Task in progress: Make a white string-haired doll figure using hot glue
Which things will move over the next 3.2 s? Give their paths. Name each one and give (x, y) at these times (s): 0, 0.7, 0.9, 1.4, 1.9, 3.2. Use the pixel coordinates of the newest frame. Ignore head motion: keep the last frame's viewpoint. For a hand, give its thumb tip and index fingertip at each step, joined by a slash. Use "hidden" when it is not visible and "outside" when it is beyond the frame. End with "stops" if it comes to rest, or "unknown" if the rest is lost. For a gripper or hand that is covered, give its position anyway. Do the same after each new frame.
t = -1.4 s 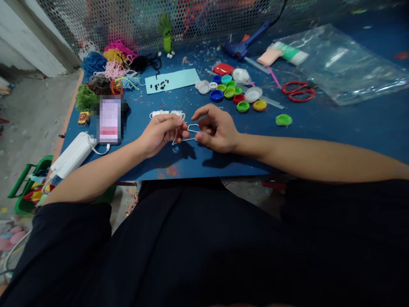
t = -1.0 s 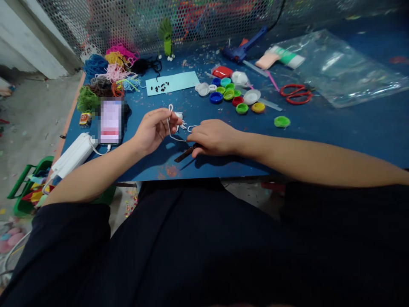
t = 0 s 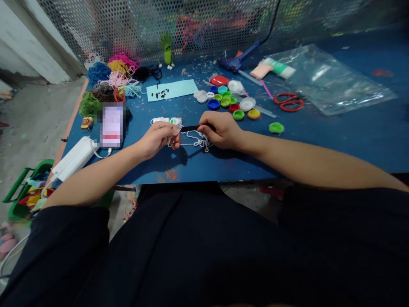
dark metal thread snips: (194, 128) (193, 137) (226, 99) (203, 123) (216, 102) (189, 156)
loose white string: (197, 141) (193, 143) (199, 141) (194, 142) (199, 141) (181, 145)
left hand: (180, 135)/(176, 141) (188, 148)/(180, 156) (183, 147)/(176, 154) (189, 141)/(186, 150) (192, 147)/(187, 154) (168, 131)/(167, 134)
right hand: (197, 130)/(200, 131) (199, 144)/(196, 144) (222, 115)/(215, 119) (185, 138)/(189, 138) (198, 115)/(201, 119) (184, 153)/(193, 148)

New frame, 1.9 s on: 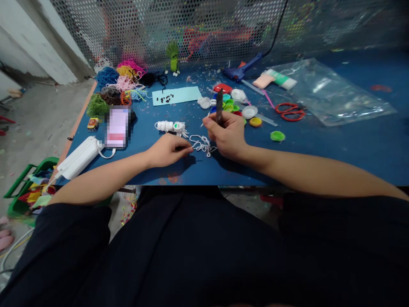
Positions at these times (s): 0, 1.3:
dark metal thread snips: (219, 108) (191, 159)
loose white string: (201, 145) (184, 149)
left hand: (195, 151)/(189, 157) (171, 134)/(170, 137)
right hand: (202, 120)/(205, 124) (186, 156)/(195, 151)

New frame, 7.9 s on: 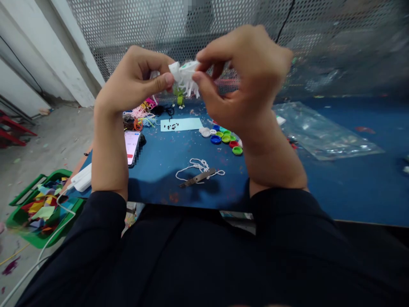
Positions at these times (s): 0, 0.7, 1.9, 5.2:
white string-haired doll figure: (184, 74) (186, 51) (189, 54) (193, 130)
left hand: (179, 84)/(173, 93) (179, 74)/(170, 85) (182, 85)/(172, 88) (189, 136)/(169, 137)
right hand: (197, 74)/(191, 72) (213, 59)/(216, 57) (209, 63)/(202, 67) (215, 237)/(215, 203)

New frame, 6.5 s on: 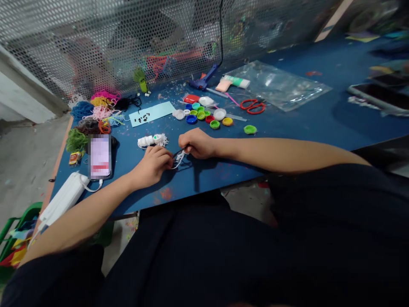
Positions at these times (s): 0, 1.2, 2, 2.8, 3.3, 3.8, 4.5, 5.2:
dark metal thread snips: (180, 152) (173, 152) (182, 139) (181, 133) (180, 137) stops
loose white string: (180, 159) (169, 163) (175, 162) stops
left hand: (167, 165)/(170, 169) (167, 153)/(163, 149) (171, 158)/(168, 162) (174, 154)/(173, 158) (175, 154)/(171, 162) (170, 154)/(171, 163) (169, 154)/(170, 162) (175, 152)/(174, 159)
right hand: (181, 150)/(183, 151) (166, 172)/(170, 164) (170, 152)/(177, 150) (171, 152)/(173, 152) (169, 151)/(173, 152) (171, 149)/(177, 151) stops

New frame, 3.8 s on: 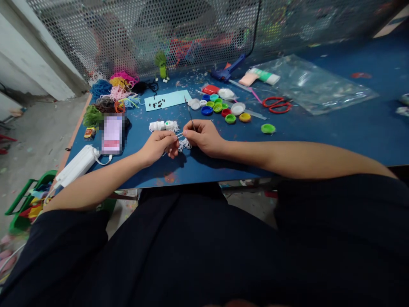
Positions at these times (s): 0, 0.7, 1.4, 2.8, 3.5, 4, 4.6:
dark metal thread snips: (191, 119) (190, 120) (189, 122) (196, 121) (198, 120) (187, 117) (185, 128)
left hand: (179, 138)/(178, 147) (178, 138)/(178, 146) (184, 137)/(182, 144) (185, 142)/(184, 147) (185, 140)/(183, 147) (170, 131)/(172, 137) (172, 132)/(173, 140)
right hand: (181, 133)/(186, 136) (180, 135)/(186, 137) (180, 136)/(185, 139) (179, 137)/(183, 138) (179, 133)/(185, 136) (193, 118)/(192, 125) (190, 128)/(190, 134)

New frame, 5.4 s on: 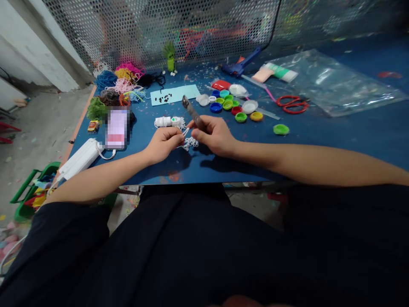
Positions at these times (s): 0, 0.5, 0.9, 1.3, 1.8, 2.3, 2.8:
dark metal thread snips: (194, 115) (211, 100) (198, 125) (195, 124) (196, 130) (196, 127) (180, 155)
left hand: (184, 137)/(180, 146) (190, 152)/(188, 155) (190, 143)/(187, 139) (188, 136)/(182, 144) (191, 140)/(189, 139) (178, 125)/(175, 129) (169, 129)/(169, 132)
right hand: (189, 134)/(193, 132) (199, 114)/(200, 122) (186, 134)/(192, 136) (184, 136)/(192, 138) (185, 139)/(188, 141) (186, 136)/(190, 138) (183, 159)/(182, 151)

